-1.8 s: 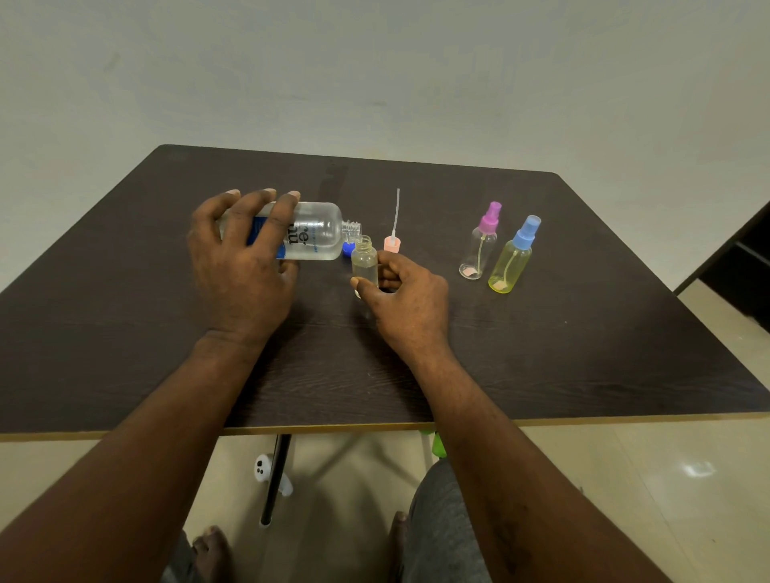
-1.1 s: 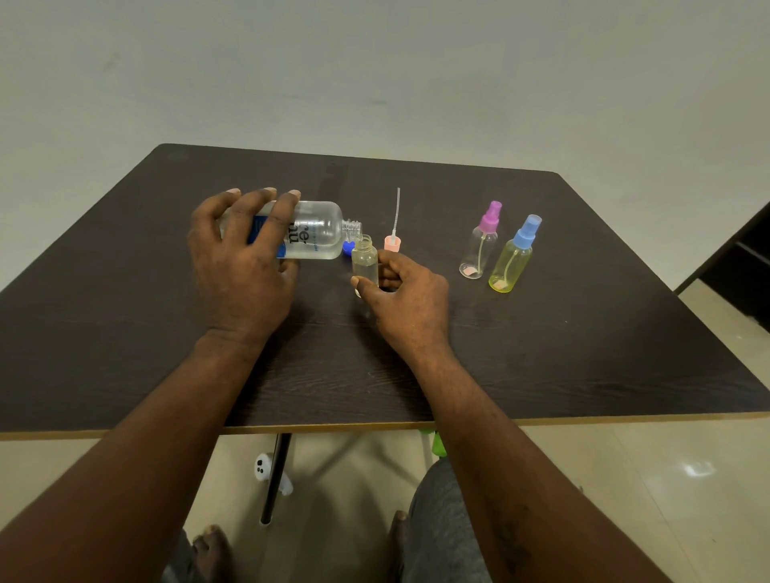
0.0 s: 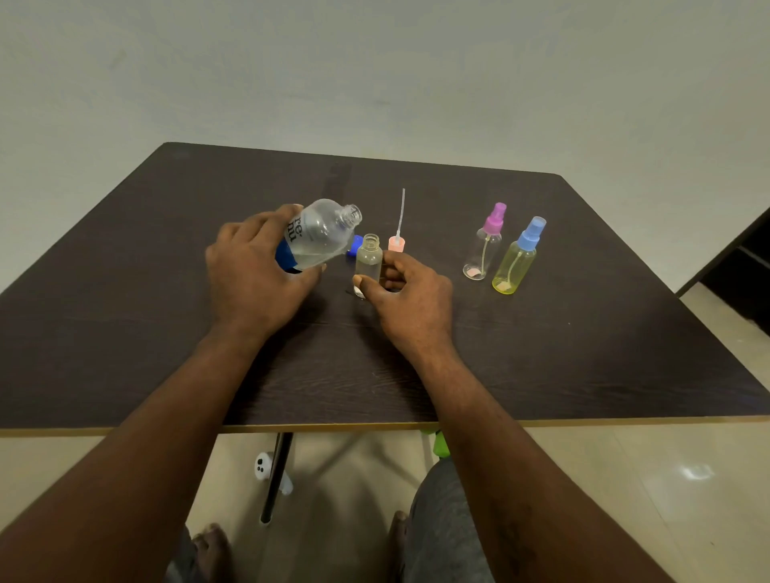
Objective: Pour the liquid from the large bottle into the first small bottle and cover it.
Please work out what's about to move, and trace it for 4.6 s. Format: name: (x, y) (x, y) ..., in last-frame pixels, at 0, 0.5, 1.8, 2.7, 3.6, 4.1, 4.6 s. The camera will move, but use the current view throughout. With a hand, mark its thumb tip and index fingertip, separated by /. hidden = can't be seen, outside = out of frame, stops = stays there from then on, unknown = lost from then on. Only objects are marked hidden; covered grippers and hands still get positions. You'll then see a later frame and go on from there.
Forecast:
large clear bottle with blue label: (309, 239) (270, 232) stops
blue screw cap: (355, 246) (355, 246) (355, 246) (355, 246) (393, 270) (388, 229) (362, 237)
left hand: (322, 265)/(292, 210) (305, 241)/(258, 221) (382, 293)/(337, 268) (374, 292)/(338, 260) (371, 282)/(344, 262) (367, 279)/(348, 269) (366, 280)/(346, 270)
right hand: (361, 277)/(374, 252) (358, 277)/(371, 255) (408, 259)/(400, 250) (388, 269)/(377, 255) (392, 278)/(392, 252) (391, 238)/(390, 218) (365, 248)/(361, 221)

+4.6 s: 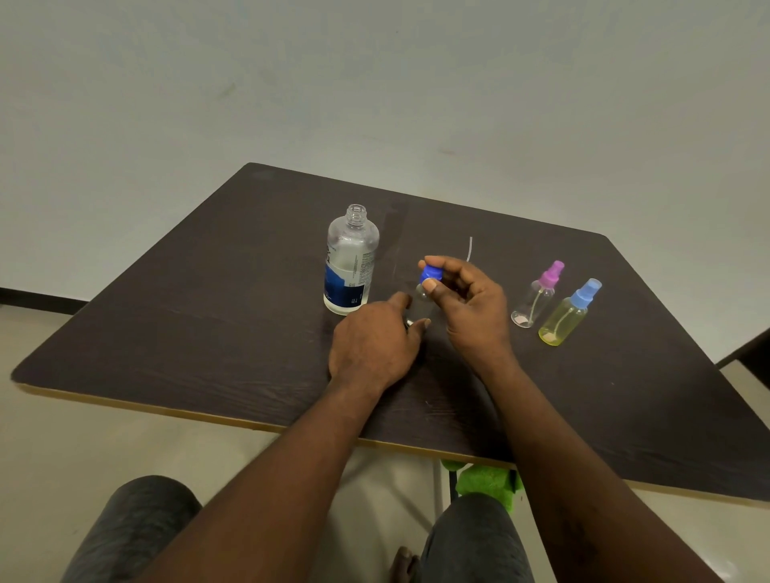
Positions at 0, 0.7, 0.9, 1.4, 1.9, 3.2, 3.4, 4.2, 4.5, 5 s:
peach spray cap with tube: (468, 255) (468, 255) (468, 255) (468, 255) (457, 283) (468, 268) (427, 263) (438, 272) stops
blue screw cap: (431, 275) (443, 298) (443, 294) (423, 308) stops
right hand: (431, 285)/(431, 261) (439, 306)/(441, 290) (442, 304)/(436, 284) (433, 312)/(429, 307) (452, 287)/(459, 278) (475, 243)/(480, 247) (418, 271)/(430, 241) (423, 276)/(440, 252) (424, 282)/(445, 260) (427, 277)/(434, 269)

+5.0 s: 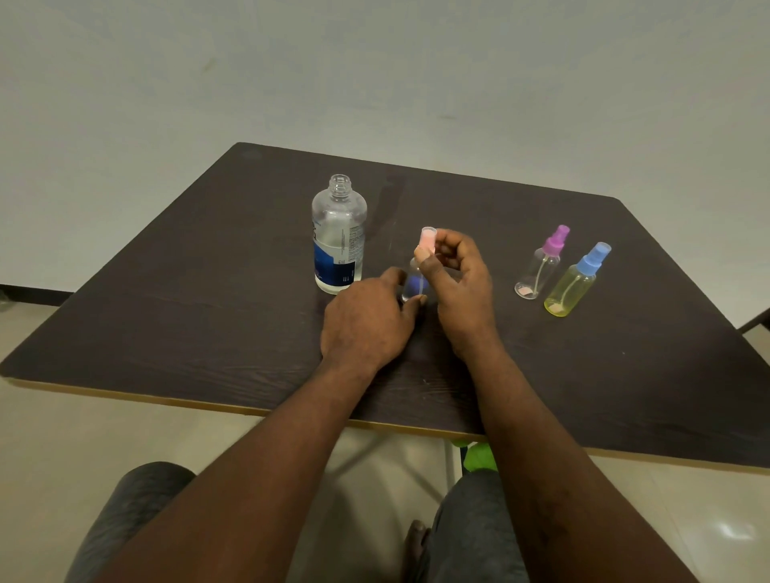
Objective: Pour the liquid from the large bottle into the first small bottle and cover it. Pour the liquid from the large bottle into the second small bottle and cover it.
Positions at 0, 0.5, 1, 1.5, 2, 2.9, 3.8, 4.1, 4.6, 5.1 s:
large clear bottle with blue label: (339, 237) (339, 237) (339, 237) (339, 237) (339, 237) (339, 237) (401, 263) (413, 265) stops
peach spray cap with tube: (426, 242) (424, 243) (426, 243) (425, 245) (424, 244) (416, 241) (405, 210) stops
clear spray bottle with magenta top: (541, 266) (541, 266) (541, 266) (541, 266) (541, 266) (541, 266) (541, 266) (541, 266) (527, 253) (487, 289)
left hand: (423, 290)/(405, 276) (422, 291)/(403, 278) (422, 291)/(402, 280) (421, 290)/(402, 280) (421, 290)/(402, 282) (350, 277)/(289, 229) (429, 297)/(384, 243) (447, 294)/(394, 244) (445, 300)/(394, 255) (479, 344)/(454, 315)
right hand: (421, 249)/(429, 240) (421, 251)/(424, 248) (416, 254)/(429, 250) (426, 251)/(421, 241) (421, 257)/(422, 252) (399, 283)/(414, 257) (461, 272)/(477, 256) (526, 272)/(541, 260) (534, 241)/(537, 224) (511, 268)/(514, 251)

